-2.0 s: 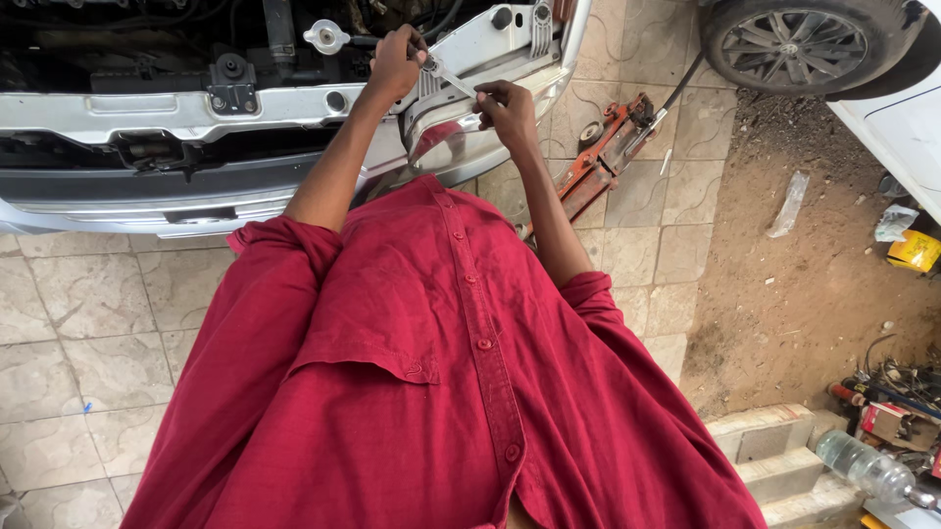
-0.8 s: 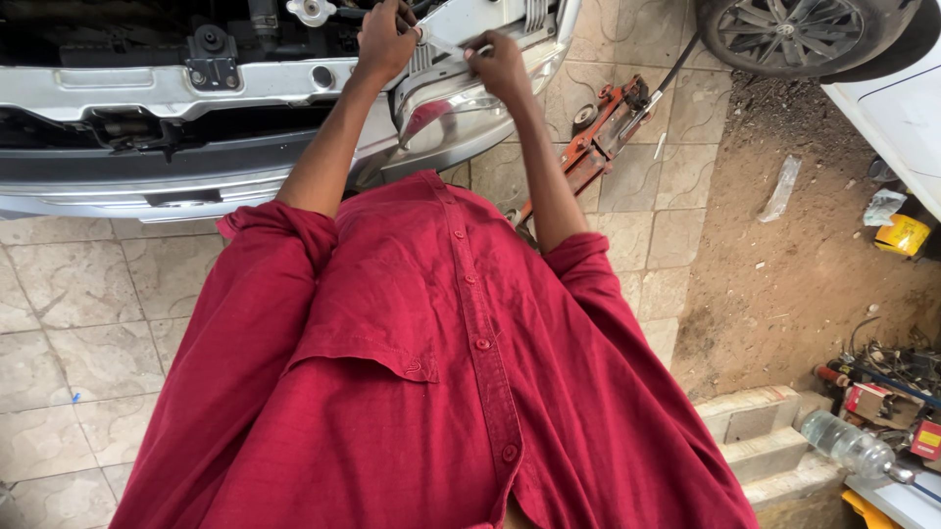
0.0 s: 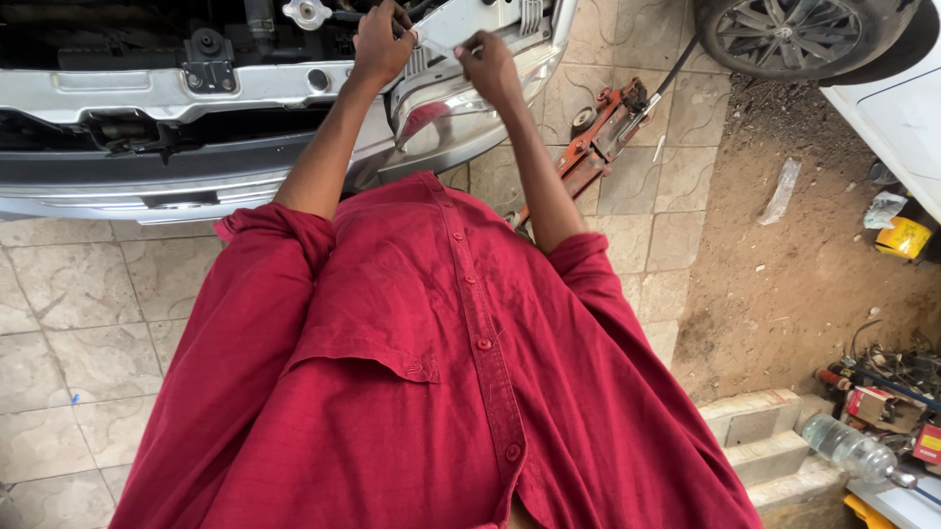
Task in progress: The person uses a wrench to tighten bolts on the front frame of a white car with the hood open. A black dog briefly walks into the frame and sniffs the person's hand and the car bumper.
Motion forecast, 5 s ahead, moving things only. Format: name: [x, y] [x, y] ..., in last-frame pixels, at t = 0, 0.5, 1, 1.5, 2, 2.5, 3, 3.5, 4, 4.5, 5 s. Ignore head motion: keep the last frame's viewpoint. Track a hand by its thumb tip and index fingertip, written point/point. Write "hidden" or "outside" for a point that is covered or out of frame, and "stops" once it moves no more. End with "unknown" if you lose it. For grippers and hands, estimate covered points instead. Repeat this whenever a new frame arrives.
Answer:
silver combination wrench: [440, 49] [412, 63] [389, 133] [367, 162] [321, 205] [243, 226] [111, 40] outside outside outside outside
left hand: [413, 34]/[404, 23] [407, 27]/[403, 17] [201, 77]/[169, 33] [206, 84]/[174, 45] [78, 239]/[33, 206] outside outside outside outside stops
right hand: [459, 48]/[464, 51] [414, 88]/[419, 74] [392, 152]/[396, 135] [375, 191]/[377, 174] [330, 217]/[330, 213] [255, 241]/[253, 239] [106, 45]/[124, 34] outside outside outside outside

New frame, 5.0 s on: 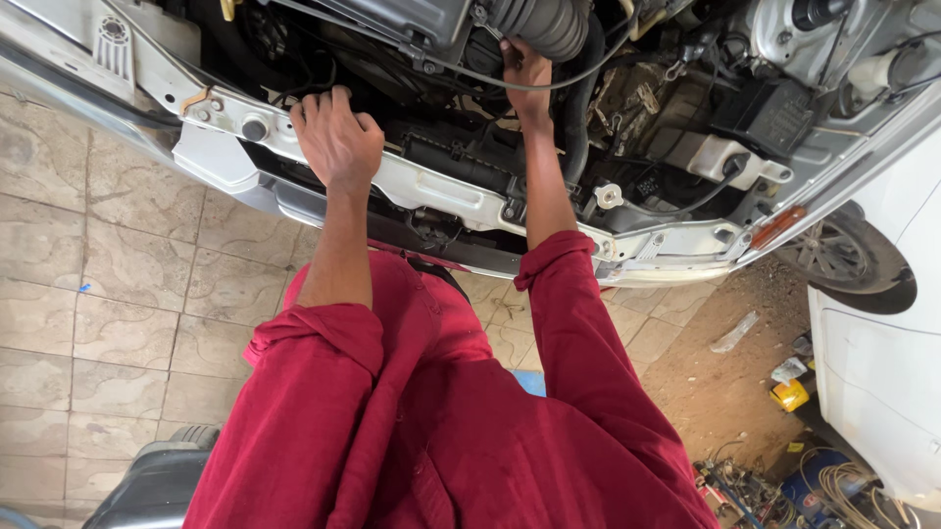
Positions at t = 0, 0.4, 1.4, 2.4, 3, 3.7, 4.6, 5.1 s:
silver combination wrench: [500, 37] [477, 51] [474, 53] [507, 48] [474, 57] [520, 47] [513, 46] [468, 54]
right hand: [507, 45]/[507, 44] [477, 64]/[492, 47] [474, 71]/[483, 58] [516, 58]/[518, 53] [474, 67]/[474, 80] [527, 45]/[534, 42] [517, 42]/[518, 46] [471, 69]/[473, 67]

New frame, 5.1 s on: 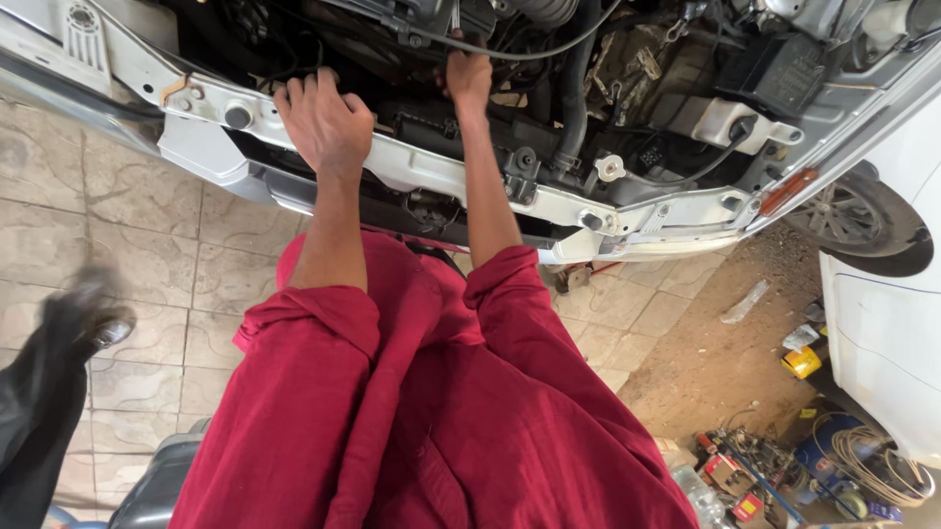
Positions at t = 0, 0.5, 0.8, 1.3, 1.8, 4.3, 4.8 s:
silver combination wrench: [456, 25] [496, 13] [493, 22] [483, 25] [421, 59] [407, 76] [410, 64]
left hand: [342, 100]/[331, 84] [341, 99]/[332, 84] [340, 98]/[332, 83] [344, 98]/[334, 83] [338, 98]/[329, 83] outside outside
right hand: [460, 41]/[462, 38] [502, 19]/[503, 27] [507, 27]/[508, 46] [491, 35]/[491, 35] [432, 49]/[429, 31] [409, 95]/[412, 102] [413, 82]/[414, 89]

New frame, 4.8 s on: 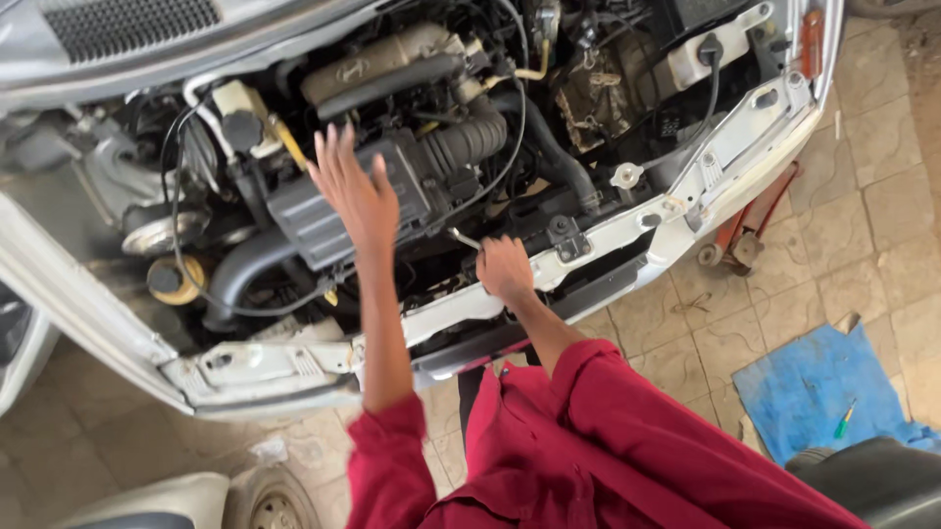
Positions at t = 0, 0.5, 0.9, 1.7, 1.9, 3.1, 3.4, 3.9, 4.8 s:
silver combination wrench: [472, 242] [473, 253] [486, 278] [582, 321] [601, 328] [587, 293] [583, 294] [585, 292] [606, 279]
left hand: [377, 157]/[350, 131] [447, 348]/[407, 328] [421, 358]/[409, 342] [421, 349]/[414, 349] [424, 347]/[416, 345] [567, 331]/[541, 295] [564, 333]/[538, 295] [567, 329]/[534, 290] [436, 392]/[398, 393]
right hand: [481, 251]/[485, 254] [486, 264]/[489, 261] [502, 287]/[501, 281] [587, 335]/[587, 332] [600, 347]/[599, 342] [576, 314]/[589, 306] [574, 317]/[589, 308] [576, 314]/[591, 307] [595, 279]/[596, 284]

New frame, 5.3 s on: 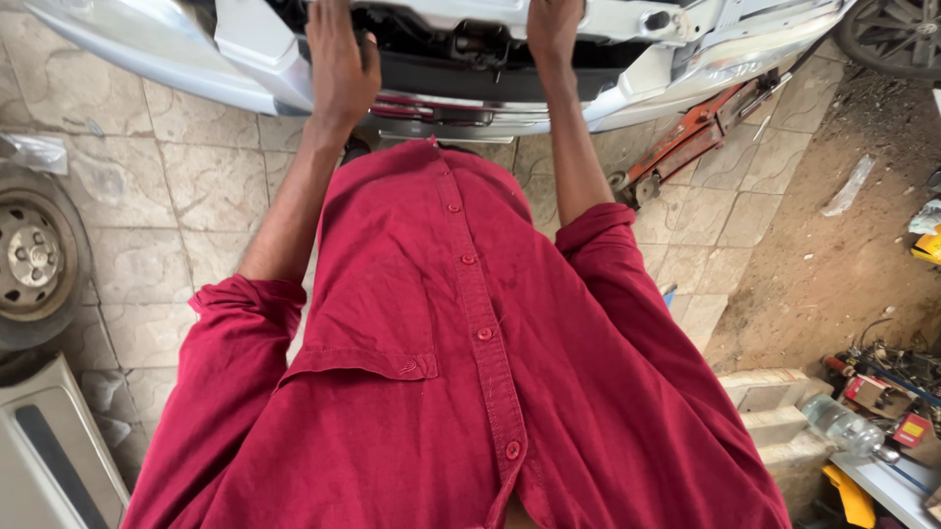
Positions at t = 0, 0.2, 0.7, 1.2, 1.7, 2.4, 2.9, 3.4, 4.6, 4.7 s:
left hand: [366, 39]/outside [407, 18]/outside outside outside outside outside outside outside stops

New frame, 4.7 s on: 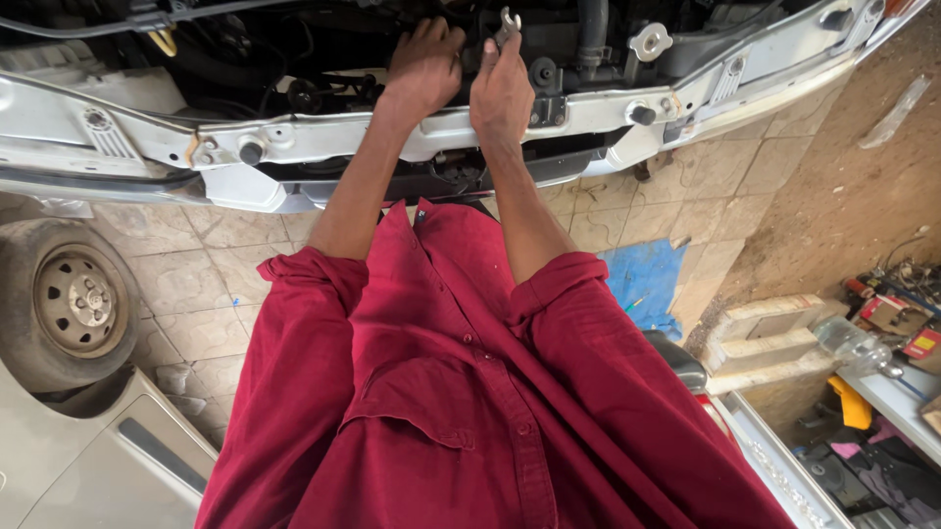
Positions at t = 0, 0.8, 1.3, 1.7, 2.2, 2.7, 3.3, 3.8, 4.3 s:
silver combination wrench: [503, 34] [500, 66] [482, 53] [470, 45] [477, 41] [468, 53] [476, 60] [483, 59] [475, 62]
left hand: [455, 61]/[453, 48] [455, 55]/[447, 48] [451, 101]/[438, 94] [450, 112]/[439, 99] [456, 115]/[446, 103] [461, 121]/[450, 100] [456, 126]/[441, 108] [464, 125]/[449, 112] [460, 127]/[448, 112]
right hand: [490, 43]/[508, 29] [510, 62]/[512, 50] unknown

